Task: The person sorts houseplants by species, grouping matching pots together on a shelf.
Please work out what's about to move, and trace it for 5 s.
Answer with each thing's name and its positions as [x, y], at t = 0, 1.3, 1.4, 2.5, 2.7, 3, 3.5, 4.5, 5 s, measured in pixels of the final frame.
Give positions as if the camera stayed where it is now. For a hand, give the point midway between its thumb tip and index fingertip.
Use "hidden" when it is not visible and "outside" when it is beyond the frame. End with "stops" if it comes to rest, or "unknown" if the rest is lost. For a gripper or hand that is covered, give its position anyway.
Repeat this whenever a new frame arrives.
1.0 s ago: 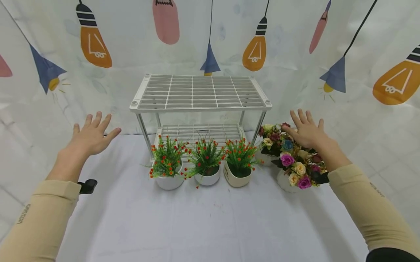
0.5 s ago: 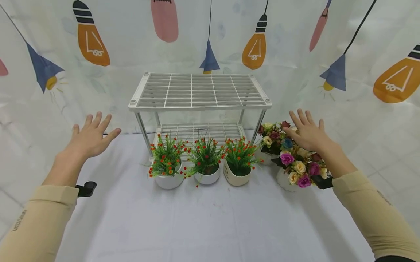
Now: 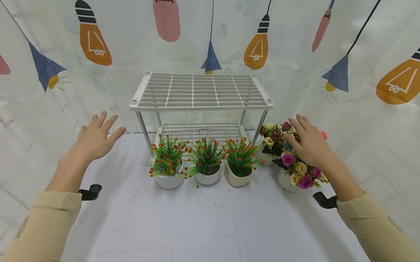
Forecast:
cream pot of grass with orange flowers: [239, 167] [239, 167] [239, 167] [239, 167] [240, 168] [240, 168] [248, 163] [250, 113] [221, 85]
left hand: [109, 121] [124, 105] stops
right hand: [282, 127] [249, 180] [245, 178] [237, 172] [236, 173] [237, 173] [244, 170] [249, 123] [220, 95]

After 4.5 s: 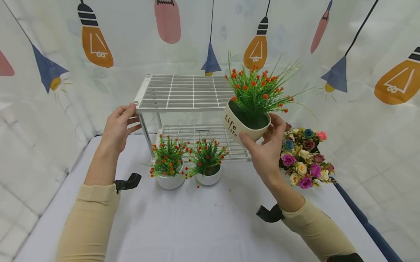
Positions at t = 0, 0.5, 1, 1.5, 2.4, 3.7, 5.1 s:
cream pot of grass with orange flowers: [249, 113] [221, 86] [185, 75] [167, 70] [165, 73] stops
small white pot of grass with red flowers: [208, 166] [208, 166] [208, 166] [208, 166] [208, 166] [208, 166] [223, 159]
right hand: [249, 123] [220, 96] [184, 81] [164, 75] [170, 95] [221, 166] [218, 164]

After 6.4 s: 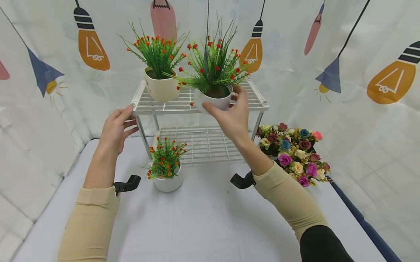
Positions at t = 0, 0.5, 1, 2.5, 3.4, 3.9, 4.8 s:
small white pot of grass with red flowers: [214, 85] [204, 74] stops
wide white pot of grass with orange flowers: [167, 172] [167, 172] [167, 172] [167, 172] [166, 172] [170, 173] [206, 147]
right hand: [210, 92] [199, 80] [198, 76] [180, 164] [160, 172] [164, 173] [202, 149]

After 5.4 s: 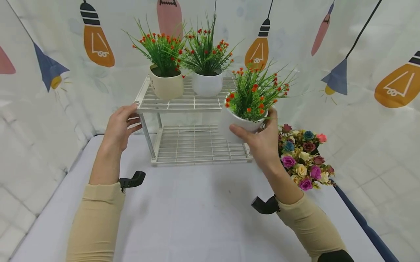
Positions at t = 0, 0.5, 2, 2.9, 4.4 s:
wide white pot of grass with orange flowers: [247, 110] [257, 78] [247, 70] stops
right hand: [240, 112] [253, 77] [261, 88] [310, 153] [296, 181]

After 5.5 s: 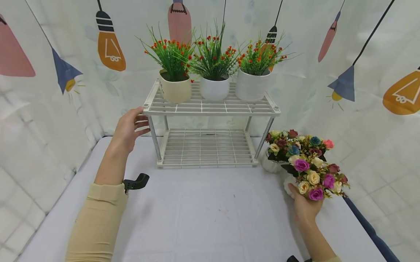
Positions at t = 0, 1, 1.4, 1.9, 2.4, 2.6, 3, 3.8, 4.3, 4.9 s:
white pot of purple and cream roses: [312, 181] [252, 158] [224, 150] [196, 141] [183, 138] [178, 138] stops
right hand: [302, 183] [237, 163] [212, 154] [188, 147] [178, 145] [174, 145] [171, 144] [180, 157] [214, 164] [264, 166]

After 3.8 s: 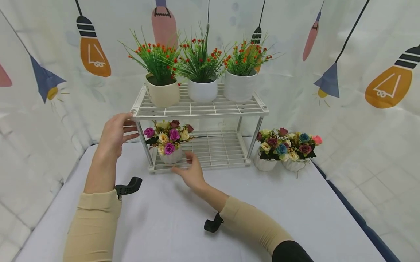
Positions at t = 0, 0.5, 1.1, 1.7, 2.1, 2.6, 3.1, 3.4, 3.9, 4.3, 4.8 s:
white pot of maroon, cream and blue roses: [271, 149] [271, 149] [271, 149] [271, 149] [271, 149] [271, 149] [273, 150] [274, 150] [258, 153] [236, 153] [213, 149]
right hand: [171, 161] [207, 167] [256, 165] [270, 161] [266, 155] [266, 155] [268, 156] [265, 158] [248, 162] [227, 163] [207, 156]

